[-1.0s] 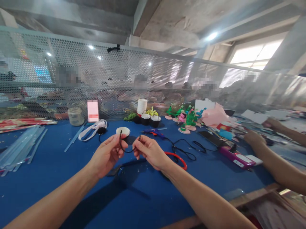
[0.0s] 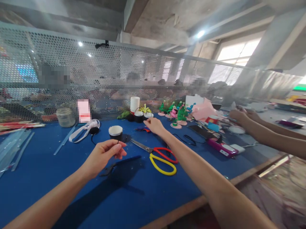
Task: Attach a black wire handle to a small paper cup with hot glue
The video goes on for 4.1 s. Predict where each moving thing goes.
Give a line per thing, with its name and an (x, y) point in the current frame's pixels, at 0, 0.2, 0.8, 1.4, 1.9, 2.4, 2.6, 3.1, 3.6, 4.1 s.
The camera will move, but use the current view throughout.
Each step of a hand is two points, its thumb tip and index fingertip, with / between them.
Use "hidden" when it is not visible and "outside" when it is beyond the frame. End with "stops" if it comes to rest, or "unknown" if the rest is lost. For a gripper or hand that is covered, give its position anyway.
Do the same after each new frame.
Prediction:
black wire handle: (120, 150) (121, 151) (115, 154) (107, 152) stops
blue hot glue gun: (144, 130) (146, 129) (140, 124) (126, 145) (121, 152) (118, 154) (118, 154) (120, 156) stops
left hand: (123, 144)/(125, 147) (125, 145)/(123, 151) (113, 152)/(118, 154) (111, 153)/(115, 154) (111, 154)/(116, 156) (111, 154)/(116, 156) (111, 154)/(116, 157) (111, 153)/(113, 161) (111, 154)/(115, 159) (111, 154)/(115, 159)
right hand: (143, 122)/(144, 125) (146, 128)/(148, 127) (143, 128)/(144, 133) (137, 145)/(139, 149) (134, 152)/(136, 154) (135, 152)/(134, 153) (135, 152)/(134, 153) (135, 153)/(137, 156) stops

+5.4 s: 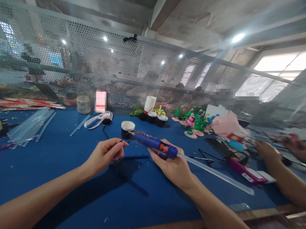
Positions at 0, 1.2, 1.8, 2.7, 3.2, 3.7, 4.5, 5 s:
black wire handle: (122, 143) (126, 152) (118, 143) stops
blue hot glue gun: (155, 144) (156, 144) (162, 143) (160, 145) (162, 144) (159, 146) stops
left hand: (124, 143)/(127, 149) (122, 140)/(127, 145) (114, 135)/(118, 134) stops

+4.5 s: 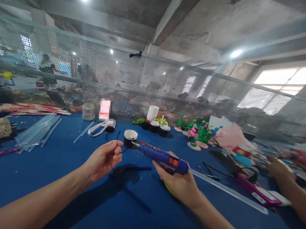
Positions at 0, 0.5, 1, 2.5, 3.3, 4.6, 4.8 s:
black wire handle: (122, 151) (122, 151) (123, 152) (122, 152) (122, 152) (123, 147) (120, 144)
blue hot glue gun: (163, 157) (164, 157) (167, 156) (162, 160) (170, 152) (163, 134) (169, 144)
left hand: (118, 142)/(122, 143) (118, 142)/(122, 143) (118, 143)/(122, 144) (118, 143)/(122, 143) (118, 143)/(122, 144) (123, 135)/(121, 139) (127, 133)/(125, 139)
right hand: (156, 162)/(155, 165) (158, 161)/(155, 163) (159, 164)/(154, 159) (155, 163)/(155, 166) (158, 157)/(157, 165) (162, 135)/(164, 142) (159, 129)/(160, 131)

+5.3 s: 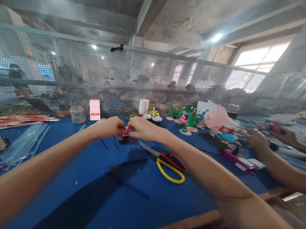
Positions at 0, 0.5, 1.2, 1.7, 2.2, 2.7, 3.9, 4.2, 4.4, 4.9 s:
black wire handle: (116, 137) (133, 113) (125, 128) (126, 130) (126, 131) (125, 132) (125, 134) stops
small black paper cup with white inside: (124, 138) (123, 134) (124, 149) stops
left hand: (126, 130)/(124, 135) (129, 139)/(118, 123) (112, 139)/(113, 132) (121, 135)/(121, 134) (123, 136)/(122, 137) (122, 138)/(121, 138) (120, 139)/(120, 140) (121, 151)/(121, 142) stops
right hand: (128, 133)/(128, 133) (140, 121)/(141, 123) (133, 136)/(134, 137) (132, 137)/(133, 139) (132, 138)/(133, 139) stops

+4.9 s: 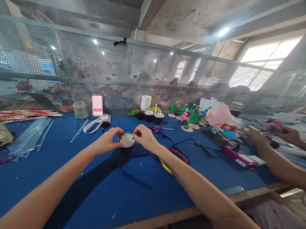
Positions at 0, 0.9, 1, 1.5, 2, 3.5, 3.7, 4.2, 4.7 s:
black wire handle: (128, 130) (127, 131) (126, 131) (128, 133) (133, 134) (133, 135) (133, 134) (134, 138) (134, 138)
small black paper cup with white inside: (127, 144) (126, 145) (126, 145) (128, 144) (134, 142) (132, 147) stops
left hand: (124, 144)/(124, 136) (123, 145)/(125, 138) (123, 145)/(125, 137) (122, 148)/(125, 142) (127, 147)/(128, 144) (130, 149)/(128, 149) stops
right hand: (135, 134)/(135, 136) (134, 137)/(134, 137) (133, 137)/(133, 137) (135, 137)/(133, 136) (141, 133)/(138, 133) (137, 136)/(133, 134) stops

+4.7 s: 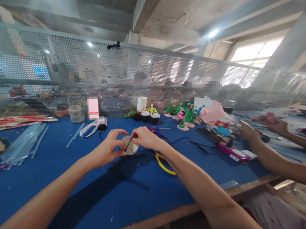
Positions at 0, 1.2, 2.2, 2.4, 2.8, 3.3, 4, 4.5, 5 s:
right hand: (133, 139)/(131, 140) (132, 138)/(131, 139) (136, 132)/(134, 133) (135, 132)/(134, 133) (134, 134)/(133, 135) (130, 137)/(131, 136) (130, 138)/(131, 138) (132, 136)/(131, 138) (132, 136)/(131, 138)

